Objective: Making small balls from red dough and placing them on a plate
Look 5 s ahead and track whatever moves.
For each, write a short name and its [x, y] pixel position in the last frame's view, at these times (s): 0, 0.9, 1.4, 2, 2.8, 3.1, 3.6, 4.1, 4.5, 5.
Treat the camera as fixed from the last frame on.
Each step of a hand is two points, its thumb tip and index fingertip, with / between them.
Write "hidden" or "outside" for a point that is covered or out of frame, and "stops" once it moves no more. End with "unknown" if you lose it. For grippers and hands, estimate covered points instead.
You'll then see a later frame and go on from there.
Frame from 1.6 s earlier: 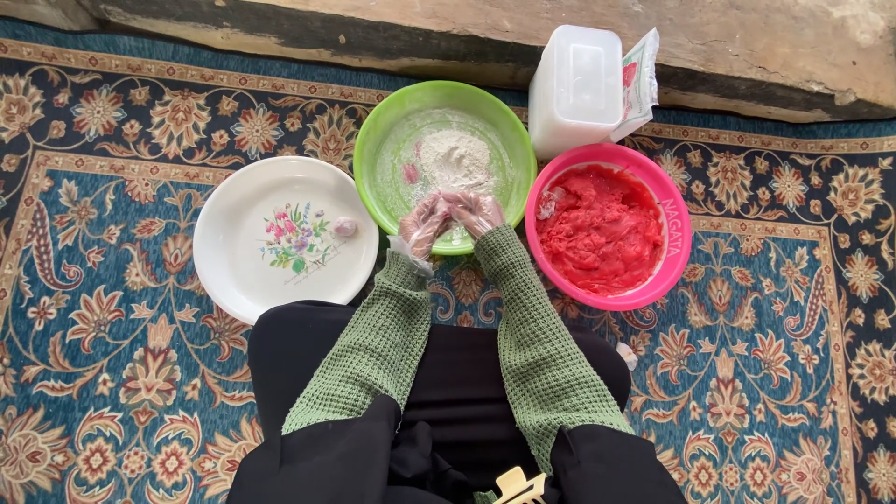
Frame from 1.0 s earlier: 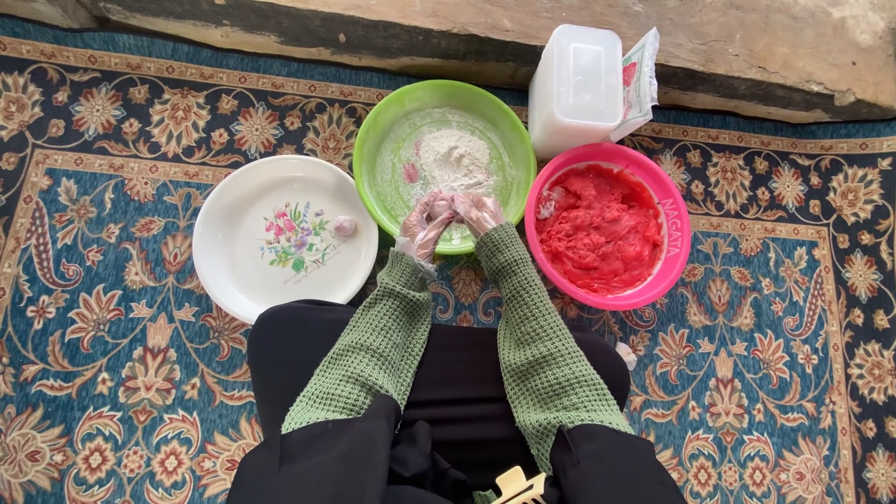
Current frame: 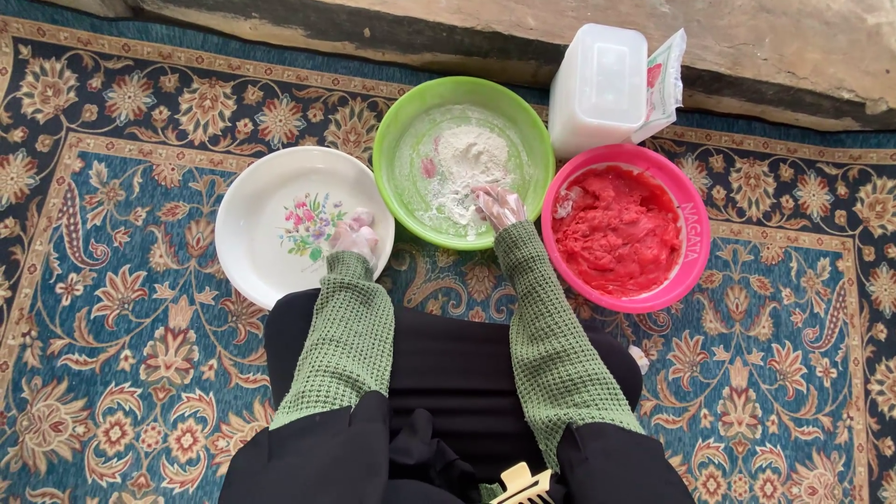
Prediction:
left hand: [375, 254]/[364, 242] [371, 238]/[360, 230] [363, 216]/[365, 220] [374, 219]/[365, 212] [547, 256]/[539, 261] [560, 271]/[564, 279] [573, 276]/[569, 282] stops
right hand: [476, 193]/[472, 190] [476, 194]/[471, 190] [486, 192]/[481, 188] [486, 189]/[486, 190] [603, 276]/[605, 248] [597, 271]/[599, 254] [565, 257]/[555, 245] [560, 259]/[560, 252] [581, 266]/[577, 253] [590, 269]/[587, 262]

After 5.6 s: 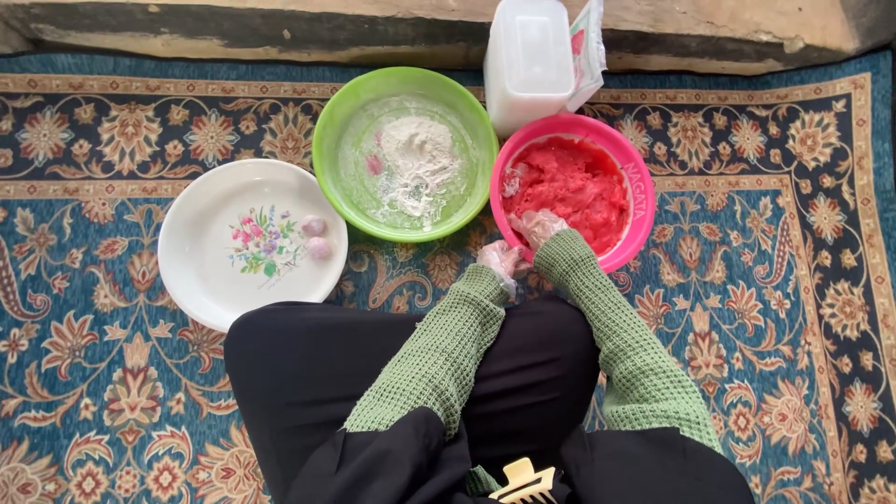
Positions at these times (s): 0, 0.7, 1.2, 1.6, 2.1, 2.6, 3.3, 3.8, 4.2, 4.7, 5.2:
right hand: [505, 230]/[517, 230] [526, 232]/[522, 223] [531, 234]/[531, 210] [514, 231]/[534, 227] [517, 229]/[525, 222] [528, 227]/[524, 220] [527, 213]/[521, 206] [518, 228]/[518, 224] [531, 231]/[524, 225] [536, 230]/[531, 204] [521, 230]/[537, 226]

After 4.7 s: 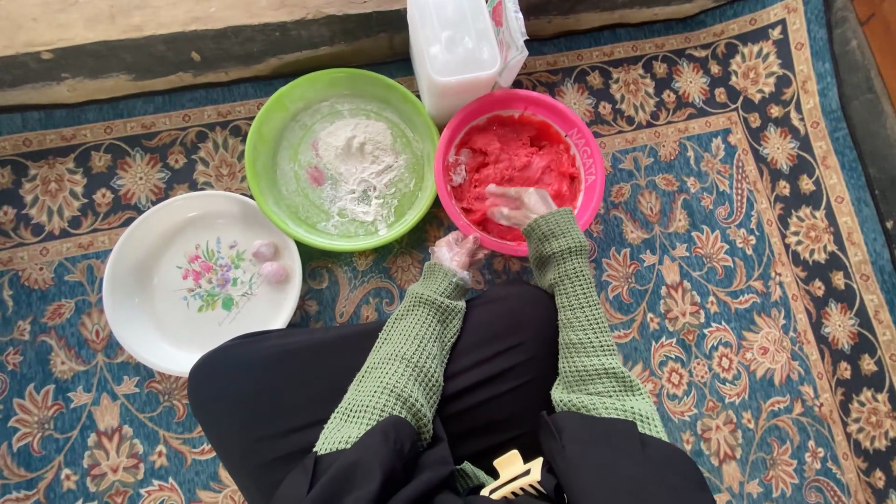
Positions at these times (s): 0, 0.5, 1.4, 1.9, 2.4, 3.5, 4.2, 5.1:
left hand: [480, 235]/[478, 238] [485, 238]/[480, 243] [486, 236]/[484, 244] [483, 235]/[482, 240] [484, 237]/[480, 242] [484, 236]/[481, 240] [482, 237]/[479, 241] [442, 207]/[460, 199]
right hand: [486, 216]/[477, 190] [474, 218]/[490, 211] [487, 220]/[484, 213] [480, 225]/[479, 214] [484, 225]/[484, 217] [493, 215]/[488, 207] [481, 218]/[483, 208] [501, 193]/[496, 186]

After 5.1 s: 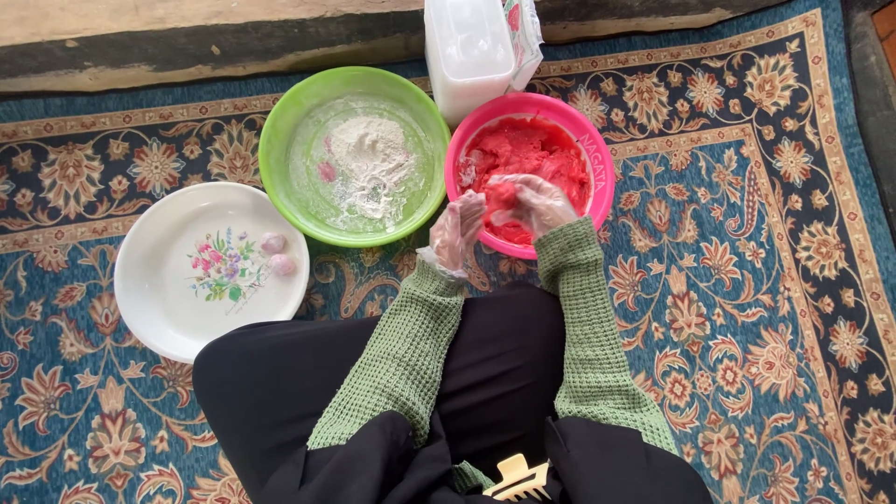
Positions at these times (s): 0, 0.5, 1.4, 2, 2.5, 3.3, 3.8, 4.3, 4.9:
small piece of red dough: [501, 197] [471, 209] [444, 214] [411, 215] [410, 222] [414, 219] [421, 215] [413, 235] [412, 226]
left hand: [450, 201]/[467, 194] [469, 208]/[465, 194] [418, 210]/[436, 189] [423, 224]/[410, 208] [415, 218]/[409, 218] [411, 218]/[409, 225] [385, 218]/[392, 217] [412, 221]/[407, 219] [417, 220]/[410, 216]
right hand: [509, 187]/[504, 180] [462, 209]/[458, 199] [433, 225]/[434, 202] [415, 208]/[408, 207] [403, 222]/[405, 207] [403, 227]/[407, 210] [417, 217]/[420, 208] [413, 228]/[410, 225] [414, 217]/[412, 216]

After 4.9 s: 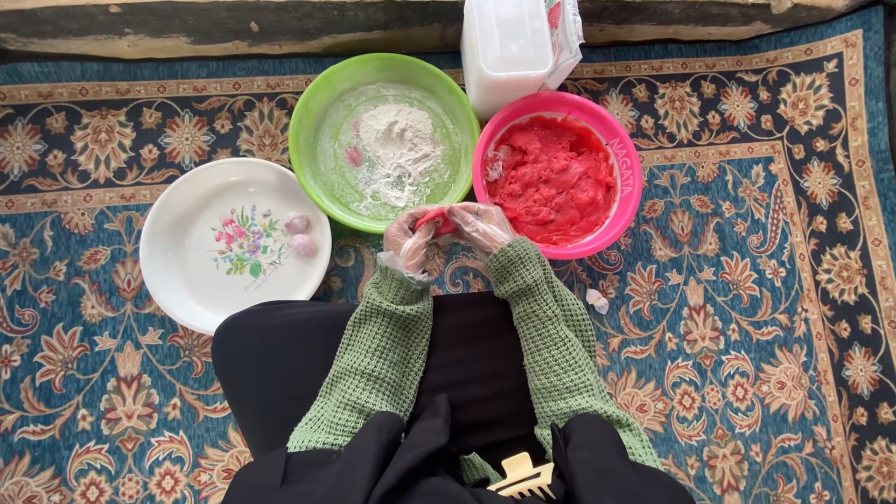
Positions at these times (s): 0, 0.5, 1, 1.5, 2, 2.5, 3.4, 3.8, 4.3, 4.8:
small piece of red dough: [435, 221] [444, 214] [448, 208] [440, 205] [434, 183] [439, 187] [429, 195] [424, 189] [438, 191] [438, 184]
left hand: [441, 215]/[434, 211] [445, 209]/[440, 208] [443, 208]/[436, 202] [433, 205]/[426, 202] [429, 176]/[423, 177] [429, 178]/[427, 185] [419, 187]/[415, 191] [412, 182]/[408, 186] [425, 186]/[417, 187] [436, 185]/[433, 184]
right hand: [439, 212]/[436, 211] [472, 190]/[479, 185] [454, 204]/[460, 201] [436, 206]/[443, 196] [432, 177]/[436, 174] [439, 175]/[443, 176] [431, 190]/[432, 181] [439, 178]/[446, 170] [450, 175]/[455, 172] [449, 175]/[450, 172]

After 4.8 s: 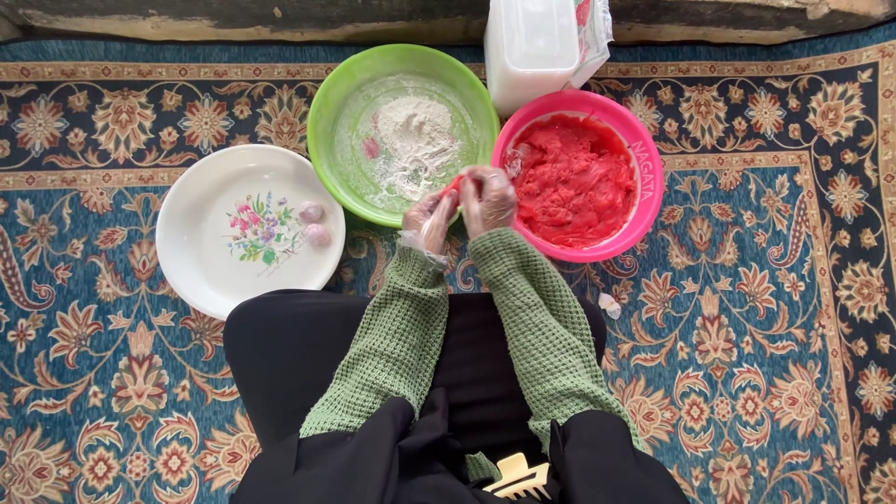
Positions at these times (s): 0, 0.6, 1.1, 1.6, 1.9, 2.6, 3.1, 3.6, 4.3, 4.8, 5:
small piece of red dough: [455, 186] [440, 187] [453, 197] [452, 189] [448, 187] [450, 194] [449, 192] [456, 191] [424, 190] [447, 188] [447, 191]
left hand: [454, 187]/[450, 185] [436, 186]/[434, 183] [444, 188]/[441, 192] [423, 188]/[424, 194] [446, 189]/[442, 188] [441, 192]/[437, 189] [429, 191]/[428, 192] [449, 199]/[448, 190] [437, 189]/[426, 179] [441, 191]/[436, 187] [443, 191]/[437, 188]
right hand: [467, 178]/[468, 174] [464, 167]/[467, 157] [465, 181]/[464, 178] [485, 172]/[485, 169] [448, 189]/[445, 175] [441, 189]/[447, 179] [467, 181]/[471, 176] [468, 184]/[476, 168] [458, 177]/[440, 180] [436, 189]/[442, 173] [446, 188]/[449, 178]

